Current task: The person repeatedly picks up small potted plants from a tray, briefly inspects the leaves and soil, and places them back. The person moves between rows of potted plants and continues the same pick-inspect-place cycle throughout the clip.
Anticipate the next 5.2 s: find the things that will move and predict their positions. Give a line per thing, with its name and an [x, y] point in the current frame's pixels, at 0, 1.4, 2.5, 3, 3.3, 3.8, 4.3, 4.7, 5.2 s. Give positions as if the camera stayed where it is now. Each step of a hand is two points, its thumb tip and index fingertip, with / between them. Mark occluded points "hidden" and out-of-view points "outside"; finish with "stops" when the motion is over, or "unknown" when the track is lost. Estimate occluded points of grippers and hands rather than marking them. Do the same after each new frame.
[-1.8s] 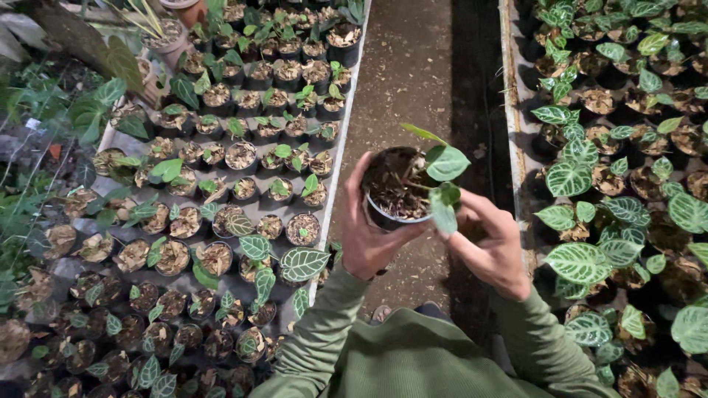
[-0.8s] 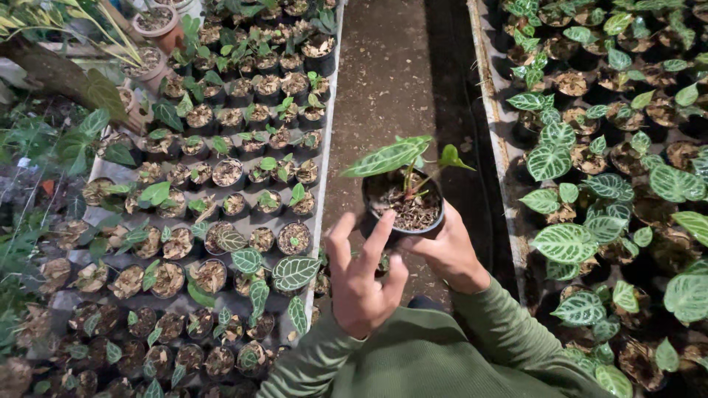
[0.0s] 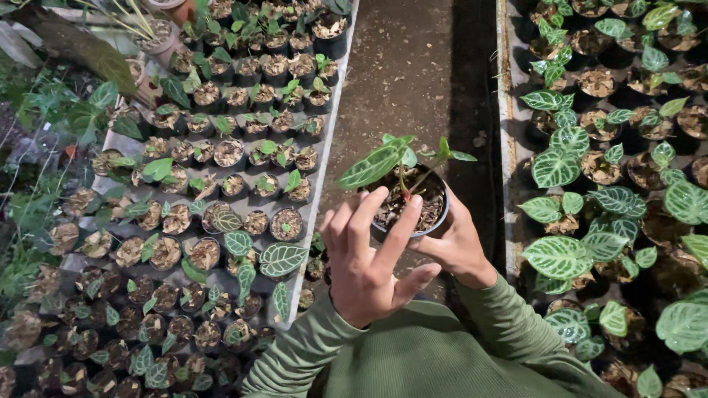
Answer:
small black pot with veined-leaf plant: [408, 201] [434, 194] [412, 199] [332, 271] [249, 381] outside outside outside outside
left hand: [438, 266]/[413, 203] [471, 238]/[443, 195] [397, 231]/[377, 212] [311, 307]/[294, 286] outside outside outside outside outside
right hand: [399, 239]/[407, 181] [436, 231]/[435, 169] [418, 237]/[416, 174] [349, 307]/[328, 240] outside/[241, 342] outside outside outside outside

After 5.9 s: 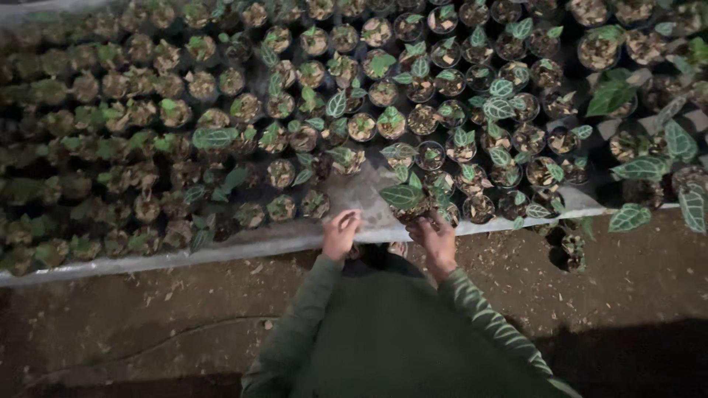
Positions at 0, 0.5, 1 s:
small black pot with veined-leaf plant: [412, 205] [395, 194] [367, 190]
left hand: [356, 221]/[359, 215] [349, 190]/[351, 186] [288, 166]/[289, 161]
right hand: [422, 219]/[423, 210] [402, 208]/[407, 198] [366, 204]/[376, 199]

